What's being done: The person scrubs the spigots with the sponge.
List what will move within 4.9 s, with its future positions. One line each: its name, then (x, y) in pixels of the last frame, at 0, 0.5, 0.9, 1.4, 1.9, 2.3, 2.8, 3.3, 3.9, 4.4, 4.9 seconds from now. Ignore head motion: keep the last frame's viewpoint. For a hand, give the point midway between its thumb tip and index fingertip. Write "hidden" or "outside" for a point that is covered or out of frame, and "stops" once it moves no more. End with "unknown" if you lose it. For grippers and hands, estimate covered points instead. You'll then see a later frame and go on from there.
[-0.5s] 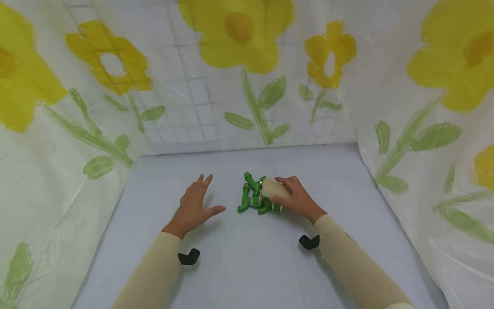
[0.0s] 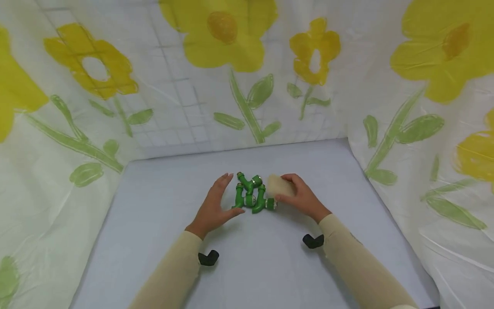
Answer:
beige sponge: (279, 186) (289, 186) (291, 187) (292, 185) (291, 185) (285, 184) (269, 178) (253, 180) (259, 178) (265, 172) (266, 173)
green spigot: (242, 200) (242, 200) (246, 199) (248, 200) (238, 193) (229, 183) (239, 180) (237, 174) (242, 179) (246, 184) (247, 183)
left hand: (234, 193) (247, 190) (251, 190) (252, 202) (241, 193) (230, 178) (229, 172) (233, 171) (235, 175) stops
right hand: (275, 187) (284, 186) (286, 187) (288, 186) (286, 186) (277, 183) (266, 179) (252, 180) (255, 183) (261, 176) (260, 174)

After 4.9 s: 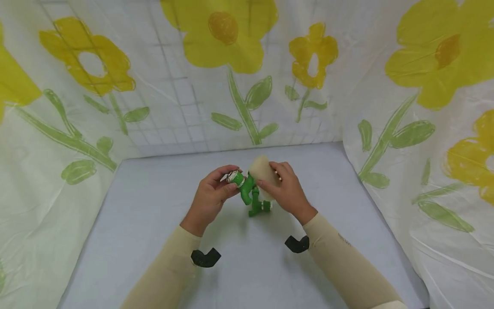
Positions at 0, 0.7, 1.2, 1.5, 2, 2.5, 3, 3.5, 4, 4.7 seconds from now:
beige sponge: (263, 173) (245, 190) (243, 193) (260, 172) (261, 173) (261, 174) (255, 177) (253, 179) (253, 181) (256, 176)
green spigot: (244, 184) (233, 174) (235, 175) (240, 184) (240, 184) (240, 184) (238, 185) stops
left hand: (234, 177) (229, 173) (232, 176) (231, 176) (230, 175) (230, 175) (228, 175) stops
right hand: (257, 174) (242, 191) (241, 194) (254, 175) (256, 178) (256, 177) (252, 182) (250, 183) (250, 184) (253, 179)

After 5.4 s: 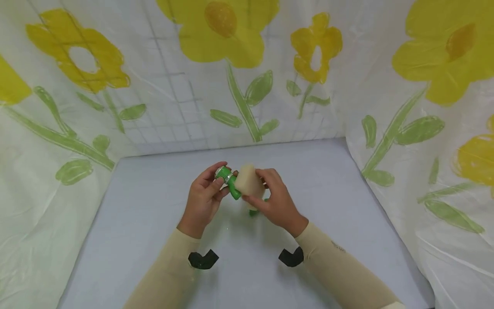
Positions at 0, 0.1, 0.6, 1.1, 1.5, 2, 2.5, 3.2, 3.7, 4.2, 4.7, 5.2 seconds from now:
beige sponge: (249, 182) (257, 176) (257, 175) (254, 177) (251, 181) (252, 180) (251, 178) (258, 168) (249, 174) (243, 177) (248, 175) (256, 174)
green spigot: (231, 181) (235, 183) (237, 182) (236, 182) (233, 179) (233, 179) (234, 180) (237, 178) (232, 176) (240, 161) (236, 171) (232, 171)
left hand: (223, 170) (223, 172) (224, 174) (225, 177) (223, 178) (225, 179) (227, 181) (228, 183) (227, 181) (230, 183) (231, 184) (225, 182)
right hand: (247, 183) (252, 178) (252, 177) (250, 178) (248, 180) (248, 179) (249, 178) (252, 171) (251, 174) (246, 177) (250, 176) (255, 175)

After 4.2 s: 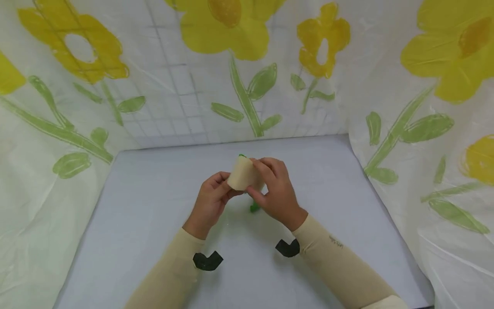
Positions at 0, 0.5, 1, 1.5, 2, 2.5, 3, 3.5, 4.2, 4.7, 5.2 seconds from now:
beige sponge: (245, 174) (250, 172) (258, 171) (258, 173) (259, 162) (255, 169) (251, 175) (250, 177) (259, 170) (255, 180) (256, 184)
green spigot: (242, 157) (238, 167) (234, 168) (236, 169) (243, 178) (238, 180) (233, 178) (231, 174) (244, 200) stops
left hand: (231, 180) (232, 180) (227, 179) (227, 179) (236, 186) (234, 186) (232, 185) (230, 181) (243, 196) stops
right hand: (248, 174) (252, 173) (257, 172) (258, 173) (258, 165) (256, 171) (254, 175) (250, 179) (259, 173) (257, 180) (257, 185)

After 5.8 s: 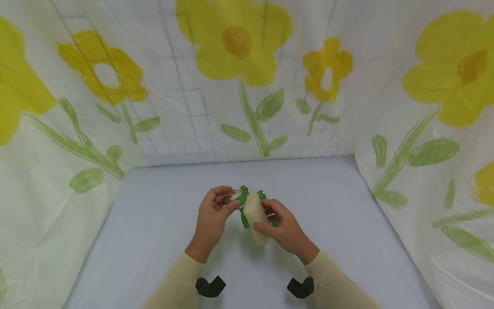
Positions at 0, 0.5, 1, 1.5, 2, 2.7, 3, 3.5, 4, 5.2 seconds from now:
beige sponge: (255, 215) (260, 204) (261, 201) (263, 202) (260, 204) (257, 201) (263, 200) (260, 209) (259, 211) (250, 212)
left hand: (234, 197) (242, 204) (246, 203) (242, 202) (239, 202) (244, 206) (237, 205) (236, 210) (233, 210) (237, 203)
right hand: (253, 211) (255, 199) (259, 202) (260, 202) (258, 204) (256, 203) (261, 202) (258, 209) (257, 212) (248, 213)

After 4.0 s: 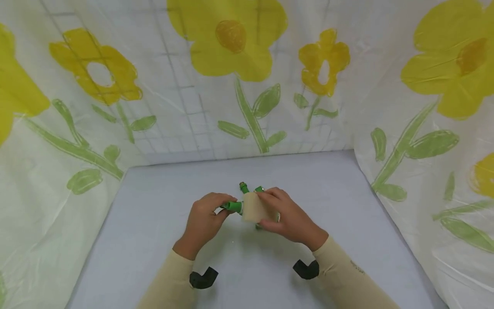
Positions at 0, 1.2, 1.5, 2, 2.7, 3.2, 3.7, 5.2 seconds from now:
beige sponge: (257, 208) (248, 210) (251, 207) (256, 202) (259, 194) (260, 194) (257, 196) (256, 196)
left hand: (231, 208) (235, 201) (237, 204) (244, 208) (238, 203) (241, 208) (239, 207) (230, 203)
right hand: (255, 209) (246, 211) (247, 210) (252, 205) (259, 195) (258, 195) (255, 197) (254, 200)

